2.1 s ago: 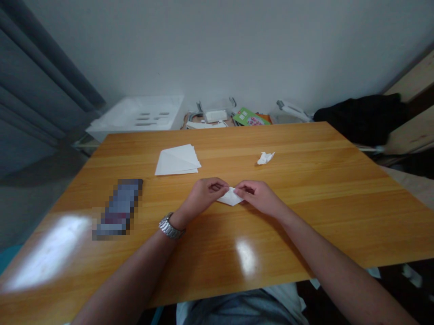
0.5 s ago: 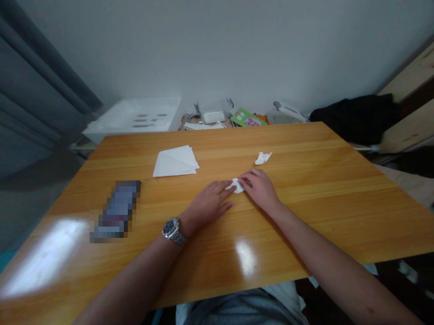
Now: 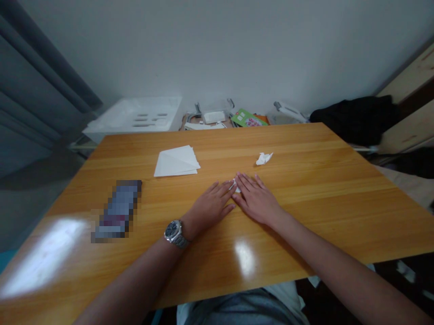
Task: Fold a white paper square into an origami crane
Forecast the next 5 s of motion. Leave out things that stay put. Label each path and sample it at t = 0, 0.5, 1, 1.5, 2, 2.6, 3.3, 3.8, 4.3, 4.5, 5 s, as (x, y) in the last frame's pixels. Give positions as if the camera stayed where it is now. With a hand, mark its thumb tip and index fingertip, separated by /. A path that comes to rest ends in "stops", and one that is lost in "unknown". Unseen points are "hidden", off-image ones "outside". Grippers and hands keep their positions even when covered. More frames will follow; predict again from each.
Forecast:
folded white origami paper: (236, 186) (236, 185) (239, 185) (218, 182) (225, 187) (223, 188) (225, 186) stops
left hand: (235, 206)/(238, 188) (233, 206)/(236, 188) (233, 206)/(237, 187) (215, 206)/(215, 185) (220, 210)/(223, 191) (207, 205)/(205, 188) (220, 203)/(223, 188) (223, 197)/(227, 186) (222, 198)/(227, 186) (221, 198)/(227, 185) (227, 207)/(233, 196)
right hand: (234, 195)/(233, 178) (234, 196)/(235, 178) (248, 197)/(249, 177) (246, 196)/(247, 174) (225, 203)/(226, 182) (224, 205)/(226, 182) (228, 202)/(226, 185) (234, 196)/(228, 189) (233, 187)/(225, 181) stops

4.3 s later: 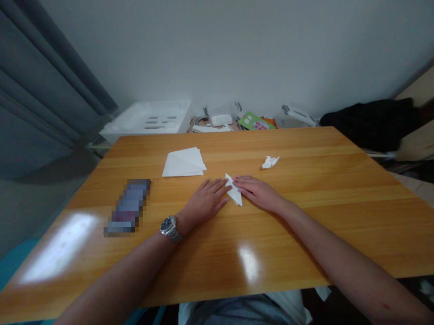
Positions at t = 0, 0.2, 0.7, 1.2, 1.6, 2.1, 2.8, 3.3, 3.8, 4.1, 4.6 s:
left hand: (226, 200)/(232, 188) (226, 200)/(232, 187) (232, 209)/(238, 198) (228, 204)/(232, 194) (226, 201)/(228, 189) (226, 202)/(231, 191) (227, 203)/(232, 193) (231, 200)/(233, 194) (229, 197)/(229, 197) stops
right hand: (239, 190)/(230, 184) (238, 191)/(229, 184) (238, 191)/(230, 184) (243, 189)/(235, 185) (242, 194)/(236, 190) (240, 197)/(235, 193) (237, 197)/(234, 196) stops

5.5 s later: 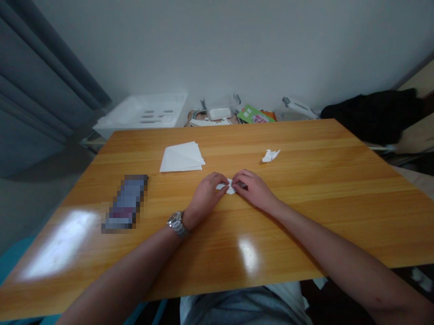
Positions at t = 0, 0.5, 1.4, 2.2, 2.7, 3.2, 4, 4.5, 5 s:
left hand: (227, 186)/(229, 185) (227, 186)/(229, 185) (222, 195)/(232, 190) (209, 197)/(223, 193) (216, 197)/(229, 189) (219, 199)/(231, 192) (216, 196)/(229, 187) (215, 193)/(225, 182) (220, 192)/(225, 181)
right hand: (233, 185)/(233, 186) (234, 185)/(232, 186) (234, 185)/(230, 182) (236, 186)/(235, 176) (236, 186)/(235, 176) (238, 186)/(235, 177) (240, 190)/(233, 185) (238, 197)/(231, 190) (237, 198)/(230, 191)

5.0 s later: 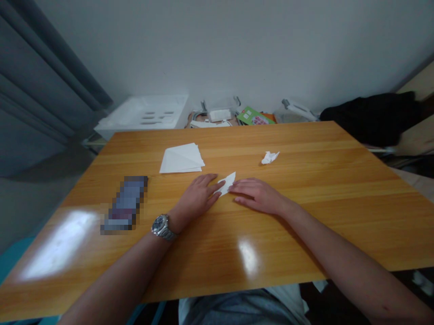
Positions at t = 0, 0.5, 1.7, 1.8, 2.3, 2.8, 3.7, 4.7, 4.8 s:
left hand: (219, 193)/(224, 182) (218, 191)/(224, 183) (226, 197)/(229, 192) (228, 198)/(229, 194) (229, 195)/(229, 194) (229, 194)/(228, 193) (226, 189)/(227, 187) (226, 199)/(231, 193) (226, 200)/(230, 194)
right hand: (236, 199)/(229, 193) (237, 195)/(231, 183) (235, 195)/(231, 196) (235, 195)/(232, 195) (234, 192)/(232, 195) (234, 192)/(232, 195) (234, 190)/(232, 192) (238, 196)/(231, 192) (239, 197)/(231, 192)

